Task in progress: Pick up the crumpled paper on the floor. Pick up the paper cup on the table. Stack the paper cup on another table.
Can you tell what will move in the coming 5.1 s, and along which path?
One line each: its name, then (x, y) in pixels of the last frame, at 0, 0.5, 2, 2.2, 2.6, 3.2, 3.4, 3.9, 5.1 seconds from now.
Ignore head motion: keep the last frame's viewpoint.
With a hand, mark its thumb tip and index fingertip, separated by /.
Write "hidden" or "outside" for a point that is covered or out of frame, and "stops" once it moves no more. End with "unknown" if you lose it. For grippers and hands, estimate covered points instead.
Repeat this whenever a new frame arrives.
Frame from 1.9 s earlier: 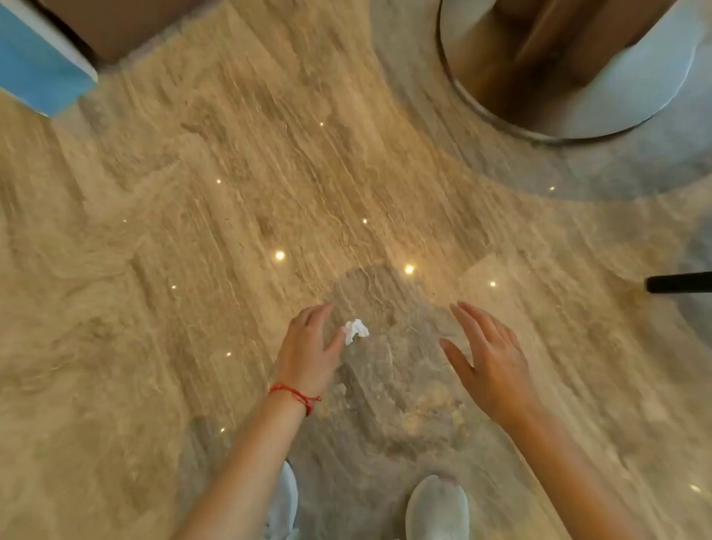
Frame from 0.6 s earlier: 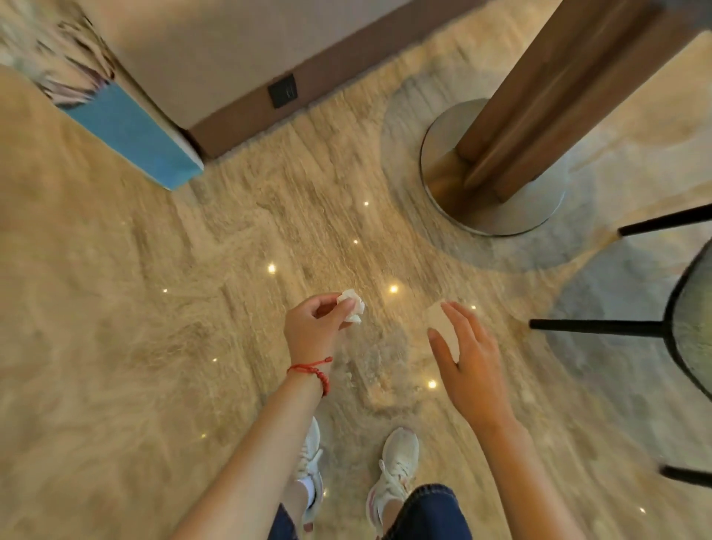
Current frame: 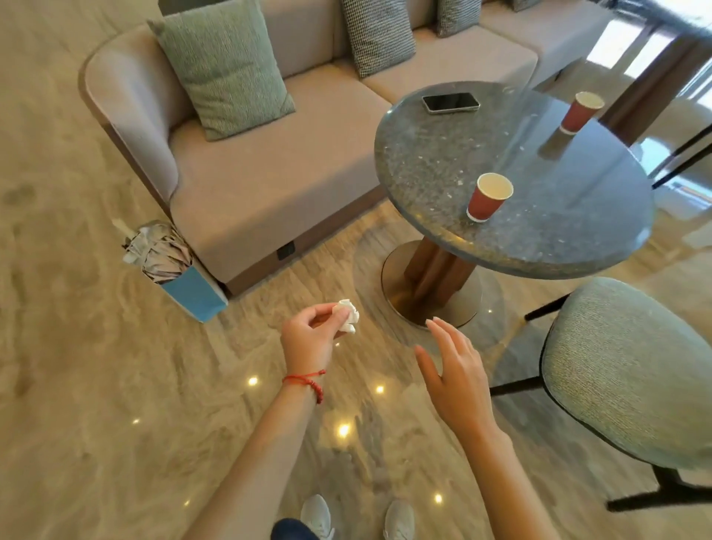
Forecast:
crumpled white paper: (348, 316) (389, 277) (440, 183) (467, 183) (570, 248) outside outside outside outside
red paper cup: (488, 197) (488, 197) (488, 213) (510, 222) (604, 309) outside outside outside outside
left hand: (347, 308)/(343, 306) (390, 267)/(387, 266) (444, 177)/(443, 174) (471, 177)/(470, 174) (580, 242)/(579, 241) outside outside outside outside
right hand: (416, 349)/(427, 322) (479, 300)/(494, 279) (475, 192)/(509, 186) (498, 199)/(533, 197) (595, 283)/(642, 289) outside outside outside outside

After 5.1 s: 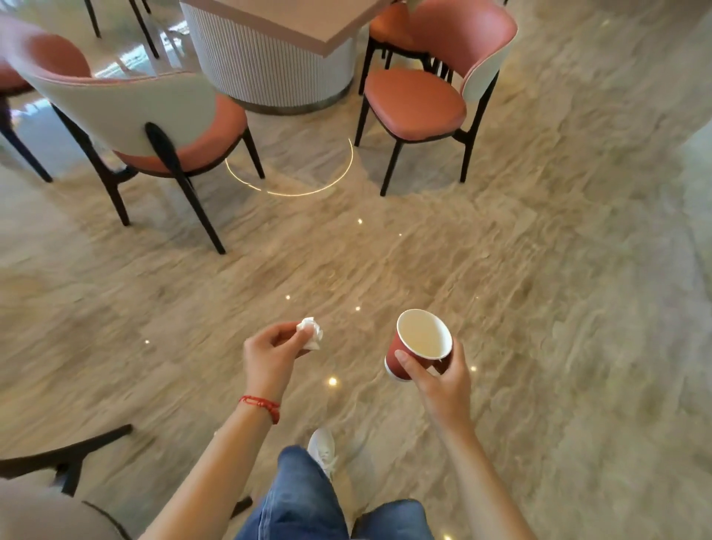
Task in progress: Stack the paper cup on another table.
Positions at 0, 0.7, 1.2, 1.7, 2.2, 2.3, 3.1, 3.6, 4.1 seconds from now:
crumpled white paper: (310, 333) (183, 231) (40, 230) outside outside outside outside outside outside
red paper cup: (418, 344) (265, 181) (119, 173) outside outside outside outside outside outside
left hand: (310, 325)/(308, 325) (179, 227)/(176, 224) (35, 226)/(29, 224) outside outside outside outside outside outside
right hand: (395, 354)/(425, 332) (253, 200)/(263, 171) (112, 194)/(112, 164) outside outside outside outside outside outside

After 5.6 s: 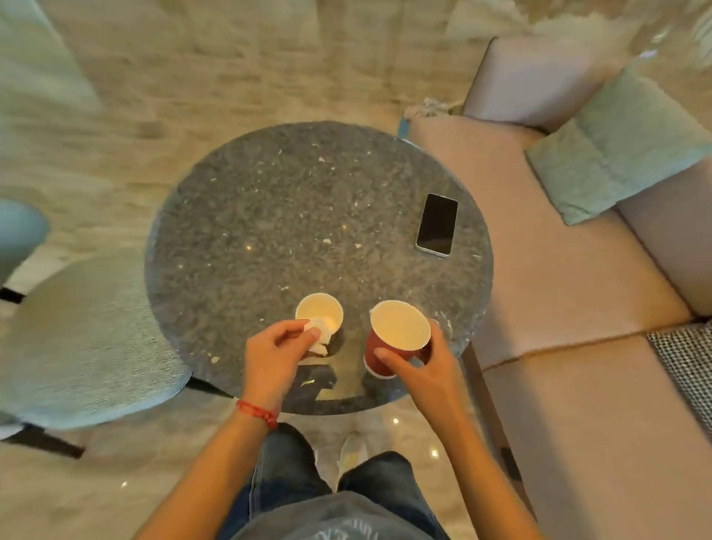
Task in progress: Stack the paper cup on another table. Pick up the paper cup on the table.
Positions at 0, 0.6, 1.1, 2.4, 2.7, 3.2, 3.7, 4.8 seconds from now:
crumpled white paper: (318, 336) (233, 329) (234, 326) (194, 335) (197, 400) outside outside hidden
red paper cup: (396, 337) (328, 290) (318, 307) (269, 293) (271, 313) (153, 487) outside hidden
red paper cup: (319, 315) (319, 315) (319, 315) (263, 312) (271, 335) (169, 514) outside hidden
left hand: (315, 329)/(313, 321) (230, 324)/(228, 318) (233, 321)/(228, 313) (191, 330)/(187, 324) (189, 400)/(186, 397) outside outside unknown
right hand: (375, 352)/(405, 320) (308, 311)/(334, 275) (299, 332)/(322, 291) (263, 311)/(269, 279) (273, 335)/(263, 301) (177, 505)/(137, 486) outside unknown

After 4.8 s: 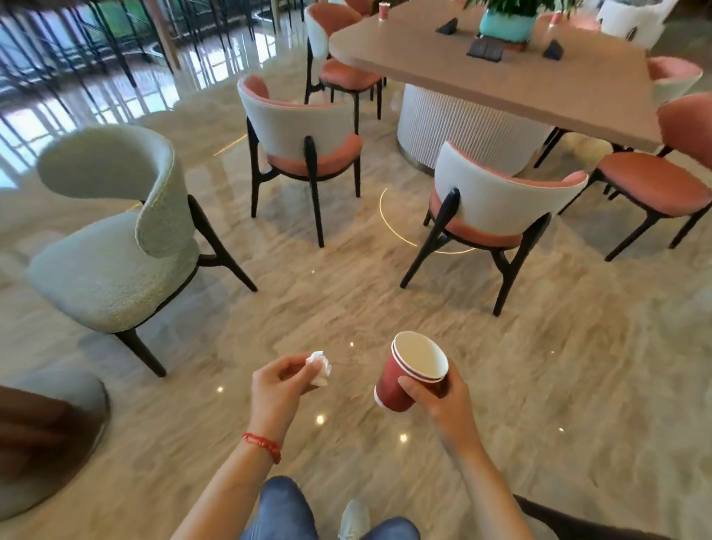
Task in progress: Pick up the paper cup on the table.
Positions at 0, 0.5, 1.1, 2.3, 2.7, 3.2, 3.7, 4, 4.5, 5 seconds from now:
crumpled white paper: (319, 367) (219, 317) (82, 327) (165, 126) (211, 99) (245, 73) (199, 66) (158, 47) (104, 44) (31, 48)
red paper cup: (414, 366) (311, 294) (172, 277) (208, 120) (248, 100) (277, 70) (225, 56) (185, 43) (128, 29) (50, 34)
red paper cup: (402, 383) (304, 311) (170, 293) (203, 125) (241, 103) (273, 73) (224, 59) (184, 47) (129, 33) (54, 37)
left hand: (319, 360)/(320, 358) (218, 309)/(217, 308) (77, 321)/(73, 318) (165, 124)/(164, 122) (213, 97)/(212, 96) (245, 71)/(244, 69) (197, 63)/(197, 64) (156, 44)/(156, 44) (102, 41)/(102, 42) (29, 48)/(26, 46)
right hand: (396, 386)/(414, 354) (300, 314)/(309, 286) (171, 298)/(167, 267) (200, 126)/(208, 118) (238, 100)/(252, 102) (269, 71)/(278, 71) (222, 58)/(224, 57) (184, 49)/(183, 41) (127, 32)/(126, 29) (53, 38)/(45, 34)

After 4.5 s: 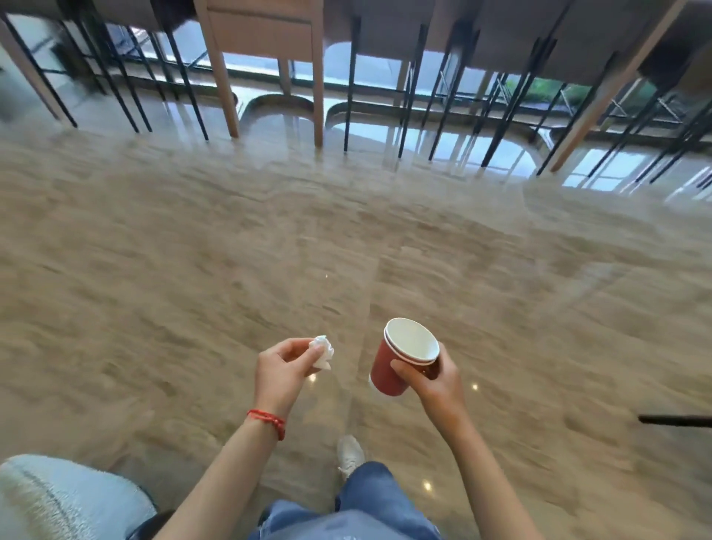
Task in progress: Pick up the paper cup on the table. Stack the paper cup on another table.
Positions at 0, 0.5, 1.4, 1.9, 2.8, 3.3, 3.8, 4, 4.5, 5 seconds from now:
crumpled white paper: (322, 352) (221, 264) outside outside outside outside outside outside outside outside
red paper cup: (406, 352) (293, 236) (7, 169) outside outside outside outside outside outside outside
red paper cup: (395, 369) (290, 251) (13, 181) outside outside outside outside outside outside hidden
left hand: (323, 344)/(323, 342) (220, 260)/(218, 256) outside outside outside outside outside outside outside outside
right hand: (390, 368)/(406, 339) (284, 251)/(290, 230) (5, 181)/outside outside outside outside outside outside outside outside

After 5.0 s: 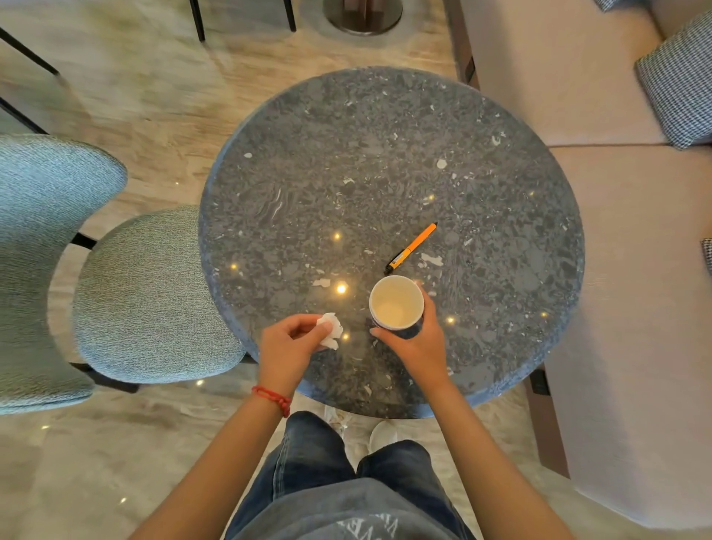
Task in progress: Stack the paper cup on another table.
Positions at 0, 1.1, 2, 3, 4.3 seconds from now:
crumpled white paper: (330, 331) (498, 400) outside outside hidden
red paper cup: (397, 305) (577, 464) outside outside hidden
red paper cup: hidden (560, 466) outside outside hidden
red paper cup: (392, 326) (540, 467) outside outside hidden
left hand: (330, 323)/(329, 318) (502, 393)/(509, 397) outside outside unknown
right hand: (369, 328)/(408, 282) (540, 459)/(590, 456) outside unknown

